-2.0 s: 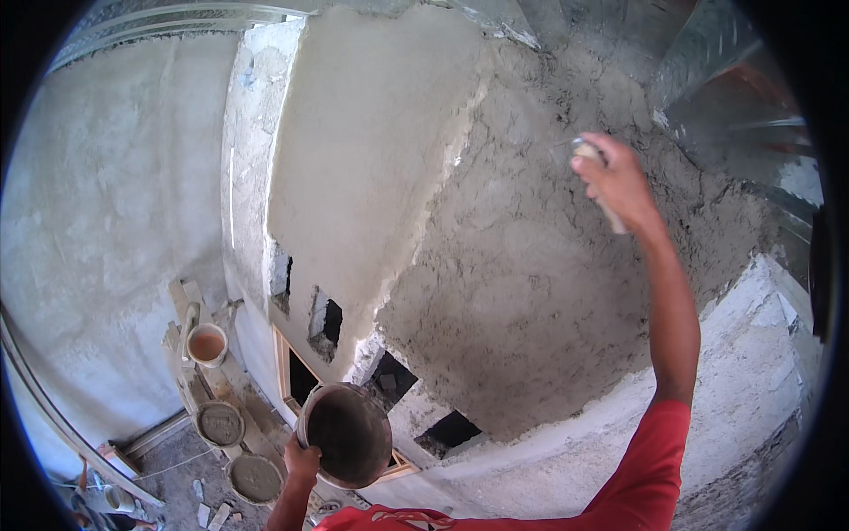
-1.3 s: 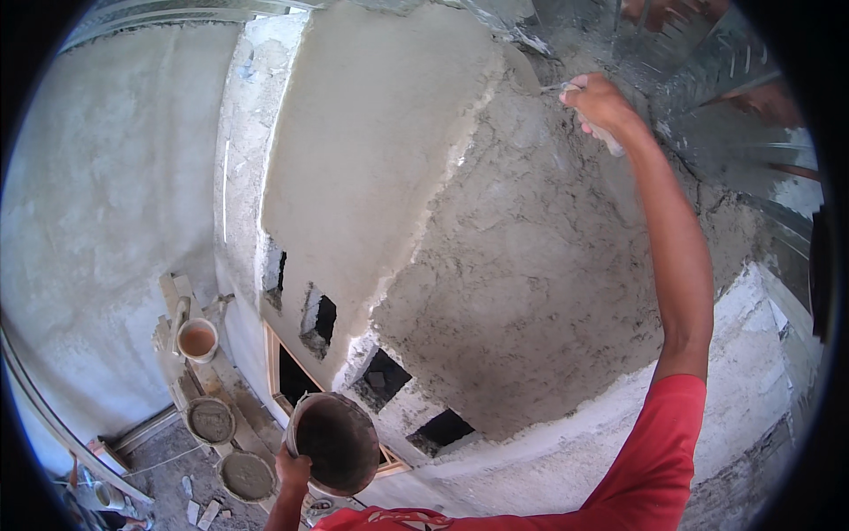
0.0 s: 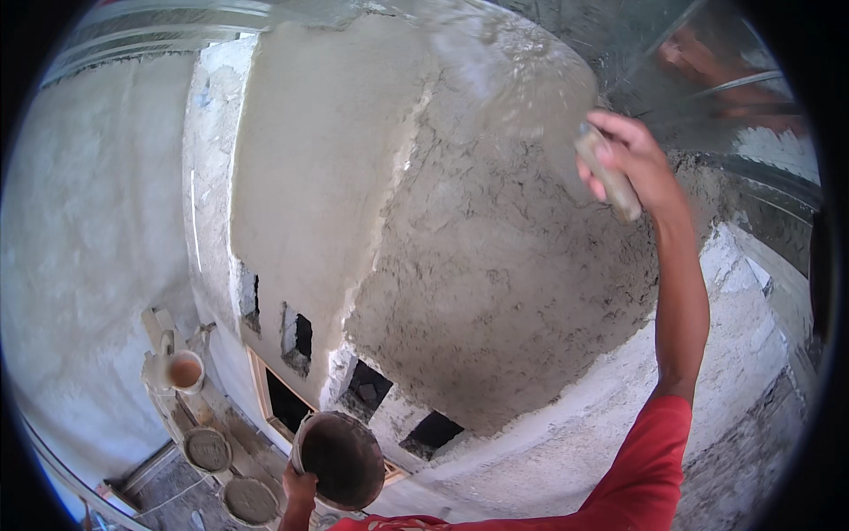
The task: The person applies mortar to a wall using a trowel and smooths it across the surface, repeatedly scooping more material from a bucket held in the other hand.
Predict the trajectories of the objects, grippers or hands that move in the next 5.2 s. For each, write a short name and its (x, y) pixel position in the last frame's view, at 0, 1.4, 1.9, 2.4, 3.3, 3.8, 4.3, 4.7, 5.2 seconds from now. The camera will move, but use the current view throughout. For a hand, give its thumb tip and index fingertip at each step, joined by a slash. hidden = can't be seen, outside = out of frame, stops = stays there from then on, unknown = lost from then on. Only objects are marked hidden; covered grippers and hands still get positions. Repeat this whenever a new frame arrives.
trowel with wooden handle: (581, 133) (403, 427) (427, 445) (408, 479) (419, 449) (375, 413) (578, 245) (420, 356) (433, 323)
dark mortar bucket: (338, 459) (395, 428) (404, 446) (400, 448) (397, 432) (332, 439) (322, 448) (328, 458) (313, 470)
left hand: (312, 477)/(302, 460) (360, 446)/(355, 422) (374, 462)/(363, 434) (381, 470)/(364, 440) (367, 455)/(358, 434) (312, 453)/(302, 436) (296, 471)/(288, 457) (304, 479)/(296, 465) (290, 491)/(281, 477)
right hand: (590, 143)/(569, 120) (431, 443)/(422, 436) (450, 459)/(446, 453) (411, 488)/(408, 477) (442, 460)/(444, 457) (436, 421)/(425, 398) (564, 260)/(569, 238) (446, 379)/(449, 363) (453, 350)/(457, 336)

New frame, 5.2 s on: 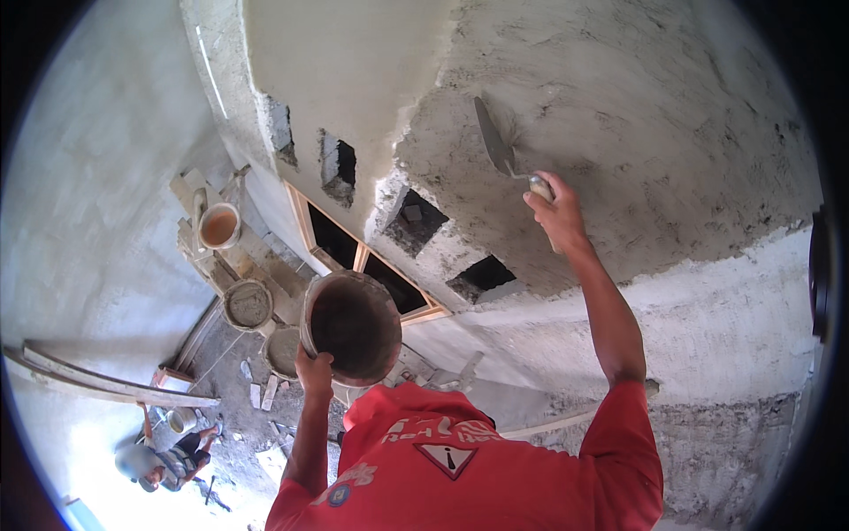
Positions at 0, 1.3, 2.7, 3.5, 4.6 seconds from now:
trowel with wooden handle: (504, 157) (522, 369) (489, 338) (482, 369) (451, 350)
dark mortar bucket: (352, 328) (419, 368) (465, 367) (473, 351) (375, 337)
left hand: (327, 357)/(318, 339) (401, 398)/(388, 380) (444, 394)/(417, 367) (449, 379)/(425, 356) (364, 369)/(345, 355)
right hand: (527, 195)/(532, 178) (609, 364)/(591, 336) (510, 342)/(504, 336) (490, 383)/(486, 372) (515, 361)/(492, 326)

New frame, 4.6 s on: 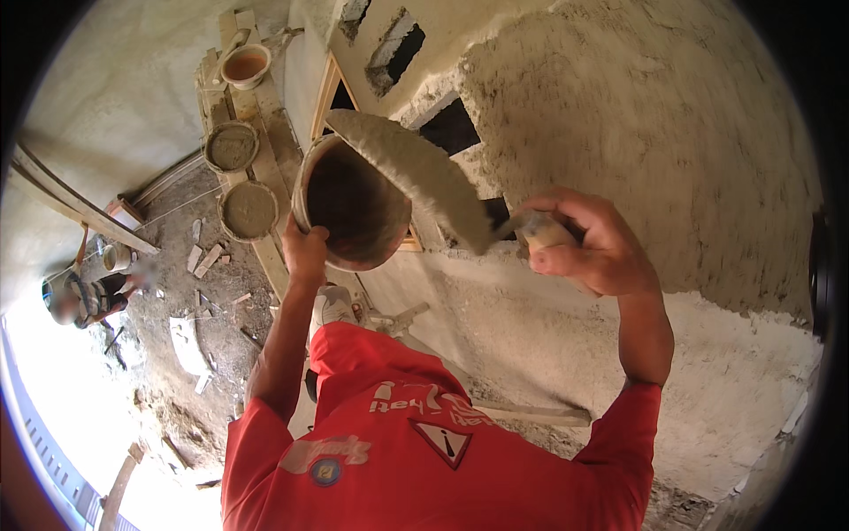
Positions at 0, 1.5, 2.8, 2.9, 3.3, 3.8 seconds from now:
trowel with wooden handle: (458, 215) (475, 185) (431, 229) (431, 217) (448, 212) (462, 220)
dark mortar bucket: (352, 203) (435, 191) (450, 187) (449, 183) (439, 182) (347, 174)
left hand: (322, 231)/(308, 209) (383, 194)/(393, 163) (404, 199)/(408, 159) (403, 193)/(407, 159) (388, 192)/(391, 164) (311, 197)/(306, 177)
right hand: (530, 262)/(517, 212) (481, 222)/(475, 199) (430, 252)/(438, 233) (439, 256)/(447, 238) (461, 256)/(469, 240) (552, 255)/(538, 217)

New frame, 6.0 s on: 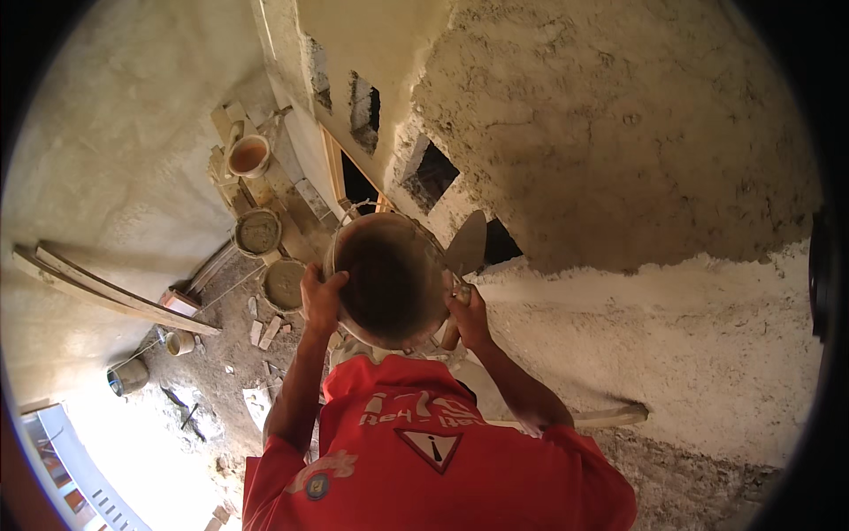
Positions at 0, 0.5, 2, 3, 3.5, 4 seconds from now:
trowel with wooden handle: (462, 260) (486, 188) (627, 211) (640, 240) (468, 290) (495, 242)
dark mortar bucket: (387, 279) (341, 268) (352, 279) (364, 314) (435, 262) (476, 270)
left hand: (341, 277)/(335, 267) (308, 282)/(296, 268) (318, 286)/(305, 269) (329, 325)/(317, 310) (389, 292)/(375, 275) (423, 282)/(419, 245)
right hand: (448, 297)/(453, 289) (495, 218)/(507, 204) (648, 268)/(665, 244) (641, 258)/(641, 236) (478, 323)/(473, 306) (510, 278)/(507, 251)

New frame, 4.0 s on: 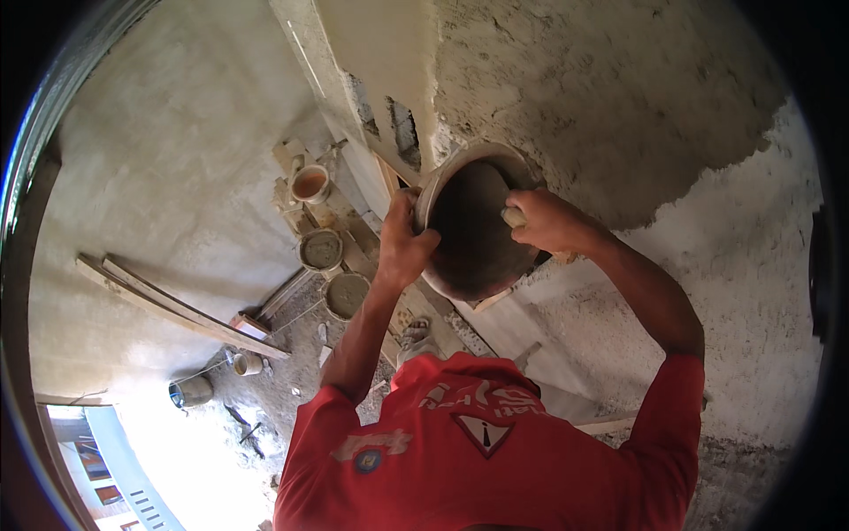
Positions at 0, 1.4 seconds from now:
trowel with wooden handle: (499, 202) (524, 226)
right hand: (518, 233)/(513, 211) (549, 252)/(543, 242)

